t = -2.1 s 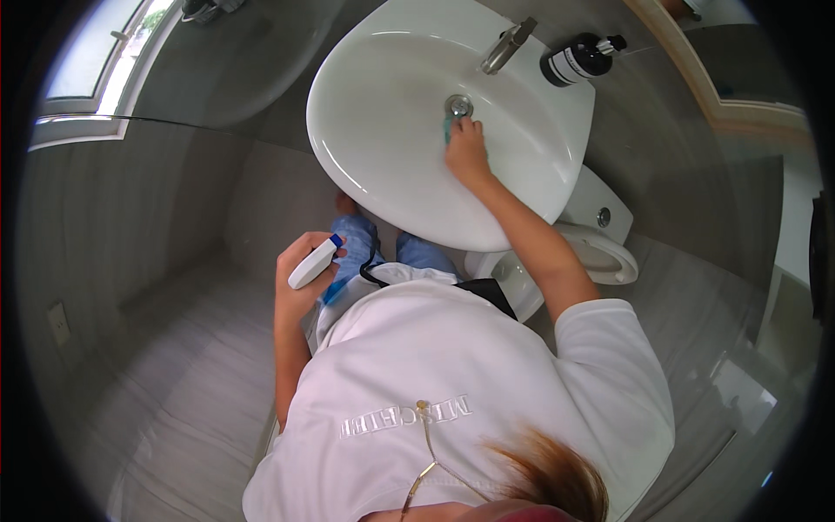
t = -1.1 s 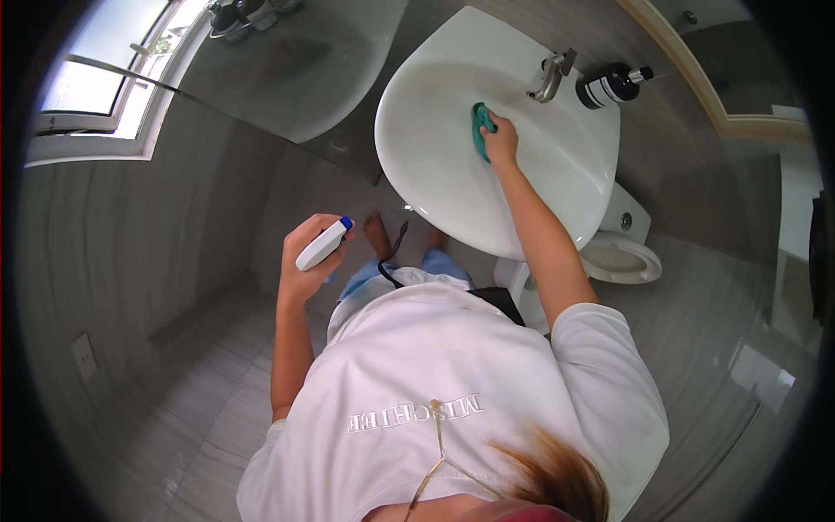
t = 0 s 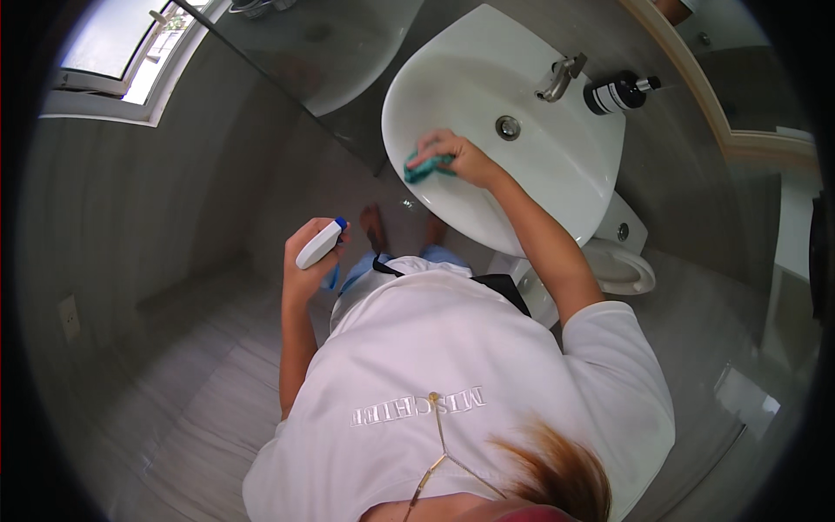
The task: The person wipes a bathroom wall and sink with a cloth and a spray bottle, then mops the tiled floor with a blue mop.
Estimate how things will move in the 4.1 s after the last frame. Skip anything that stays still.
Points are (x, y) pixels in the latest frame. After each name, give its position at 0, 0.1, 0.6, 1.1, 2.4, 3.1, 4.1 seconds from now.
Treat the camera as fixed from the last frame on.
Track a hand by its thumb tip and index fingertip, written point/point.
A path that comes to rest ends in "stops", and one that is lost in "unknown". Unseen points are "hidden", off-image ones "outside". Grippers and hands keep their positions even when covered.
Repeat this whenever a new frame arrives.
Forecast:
teal cleaning cloth: (424, 166) (452, 210) (498, 154) (523, 270) (598, 204) (596, 208) (560, 206)
blue spray bottle with white trigger head: (322, 248) (334, 241) (337, 243) (337, 232) (333, 229) (331, 222) (325, 223)
left hand: (339, 252)/(344, 229) (348, 245)/(356, 222) (349, 249)/(360, 225) (351, 239)/(363, 217) (348, 239)/(360, 218) (340, 236)/(357, 220) (336, 233)/(349, 214)
right hand: (437, 170)/(414, 166) (467, 208)/(446, 214) (506, 161)/(488, 146) (535, 271)/(511, 275) (607, 202)/(591, 185) (608, 206)/(598, 183) (573, 215)/(565, 196)

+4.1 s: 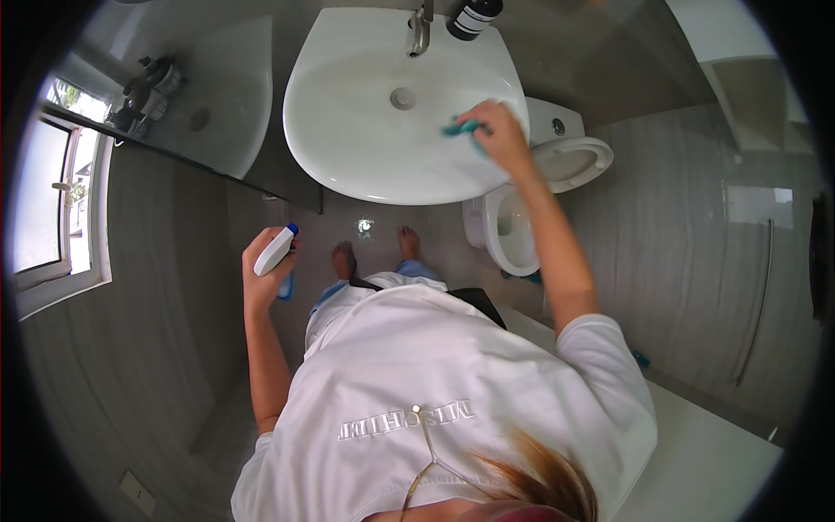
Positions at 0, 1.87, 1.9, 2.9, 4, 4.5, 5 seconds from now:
teal cleaning cloth: (465, 130) (474, 134) (490, 112) (366, 145) (328, 224) (283, 156) (327, 247)
blue spray bottle with white trigger head: (278, 254) (288, 259) (288, 260) (287, 255) (246, 314) (254, 302) (264, 290)
left hand: (291, 258)/(293, 237) (303, 262)/(304, 243) (302, 262)/(303, 242) (299, 262)/(301, 246) (261, 311)/(259, 300) (268, 299)/(267, 291) (278, 294)/(275, 288)
right hand: (482, 131)/(463, 120) (476, 139)/(468, 125) (491, 109)/(484, 97) (317, 146)/(314, 132) (322, 201)/(323, 208) (285, 154)/(290, 139) (316, 232)/(316, 232)

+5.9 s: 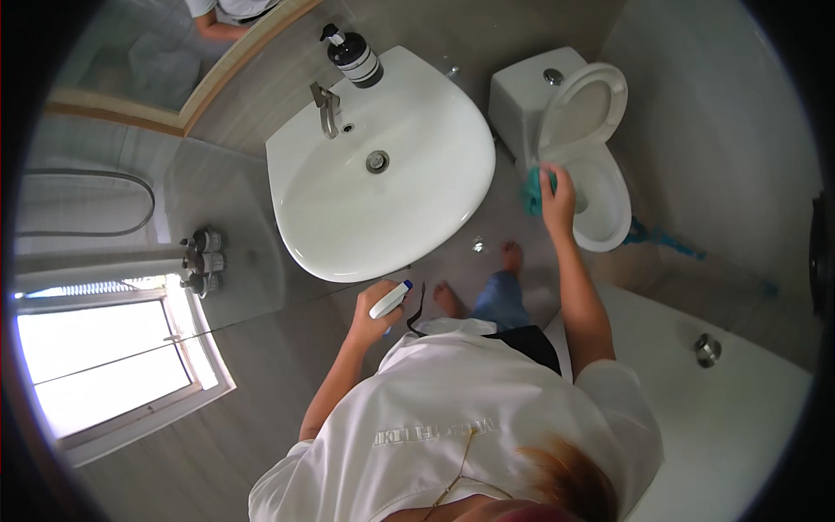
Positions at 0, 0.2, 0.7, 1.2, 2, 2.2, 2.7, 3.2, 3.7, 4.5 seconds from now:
teal cleaning cloth: (532, 191) (475, 93) (540, 179) (482, 136) (461, 252) (508, 244) (548, 269) (545, 217) (544, 156) (533, 64)
blue spray bottle with white trigger head: (390, 301) (411, 289) (428, 282) (412, 283) (416, 295) (431, 289) (492, 260) (504, 204) (509, 222) (492, 160)
left hand: (396, 307)/(404, 294) (417, 293)/(424, 278) (430, 283)/(434, 267) (416, 281)/(420, 267) (418, 299)/(419, 288) (440, 297)/(443, 279) (503, 270)/(510, 255) (509, 214)/(514, 199) (515, 238)/(520, 224) (486, 163)/(485, 152)
right hand: (543, 174)/(544, 166) (472, 88)/(465, 81) (511, 171)/(509, 171) (491, 125)/(482, 118) (456, 234)/(454, 238) (502, 218)/(507, 235) (541, 266)/(550, 256) (551, 209)/(561, 207) (519, 226)/(517, 222) (536, 51)/(542, 48)

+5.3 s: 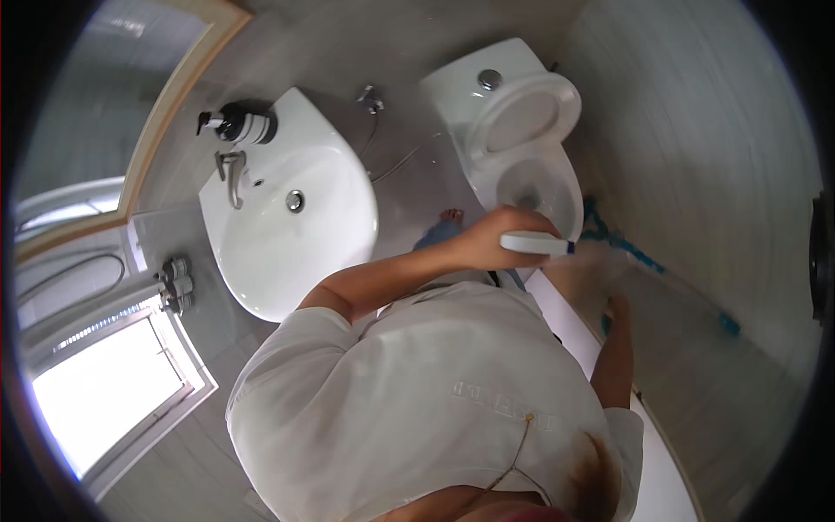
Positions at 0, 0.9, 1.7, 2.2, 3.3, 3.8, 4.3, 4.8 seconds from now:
teal cleaning cloth: (607, 321) (561, 310) (533, 292) (540, 312) (545, 495) stops
blue spray bottle with white trigger head: (535, 244) (636, 240) (675, 229) (672, 234) (631, 456) (554, 513) (539, 502) (534, 503)
white door with metal knob: (626, 418) (623, 469) outside stops
left hand: (544, 262)/(556, 246) (631, 255)/(642, 261) (663, 232)/(671, 239) (665, 239)/(671, 242) (624, 458)/(625, 457) outside/(550, 521) (536, 497)/(554, 497) (569, 470)/(574, 469)
right hand: (602, 309)/(608, 297) (562, 291)/(564, 291) (543, 269)/(547, 275) (563, 304)/(566, 308) (547, 483)/(540, 495) (527, 434)/(524, 433) (537, 445)/(536, 443) (577, 462)/(575, 458)

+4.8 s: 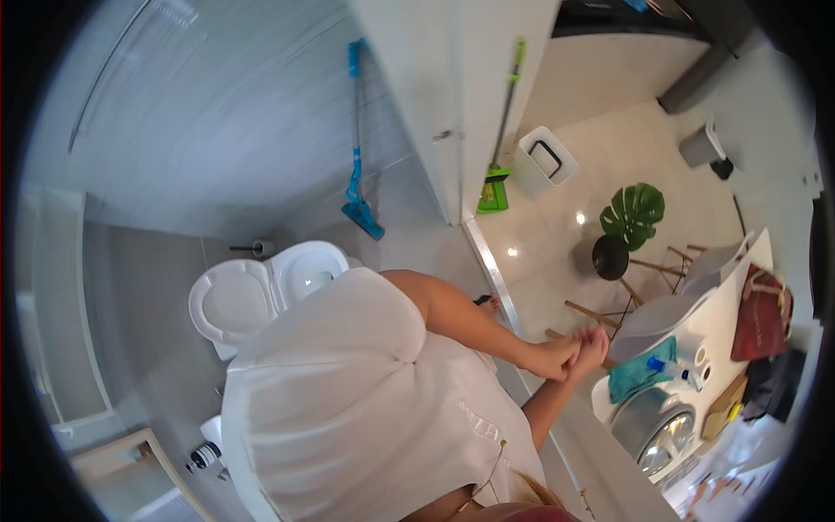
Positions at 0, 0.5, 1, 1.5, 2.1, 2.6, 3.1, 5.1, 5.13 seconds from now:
blue sponge mop: (356, 154) (356, 154) (362, 139) (304, 144) (256, 187) (227, 213) (245, 223) (380, 297) (383, 301)
white door with metal knob: (555, 470) (555, 470) (555, 470) (555, 470) (429, 487) (472, 502) (516, 414) (349, 521) (349, 521)
left hand: (564, 375)/(570, 364) (393, 234)/(397, 233) (372, 139)/(352, 134) (359, 169)/(351, 166) (330, 501)/(332, 515) outside (359, 325)/(396, 340) (366, 291)/(381, 296) (369, 296)/(383, 301)
right hand: (599, 331)/(597, 328) (378, 191)/(380, 192) (359, 56)/(374, 61) (288, 84)/(294, 84) (193, 154)/(206, 154) (153, 206)/(161, 198) (187, 232)/(192, 224) (326, 253)/(322, 262) (331, 260)/(327, 269)

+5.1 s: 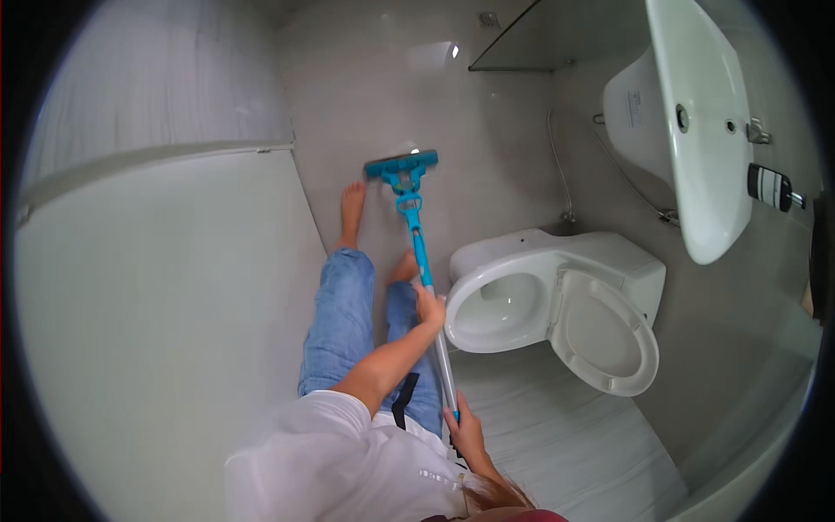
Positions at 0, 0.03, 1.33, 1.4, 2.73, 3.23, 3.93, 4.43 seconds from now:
blue sponge mop: (425, 274) (423, 268) (437, 41) (445, 41) outside outside outside outside
left hand: (438, 293)/(422, 282) (436, 286)/(420, 275) (454, 56)/(435, 45) (453, 51)/(434, 46) outside (496, 2)/outside (488, 6)/outside (453, 21)/(453, 23)
right hand: (445, 409)/(459, 389) (441, 402)/(456, 381) (403, 55)/(403, 73) (409, 57)/(408, 73) outside outside outside outside

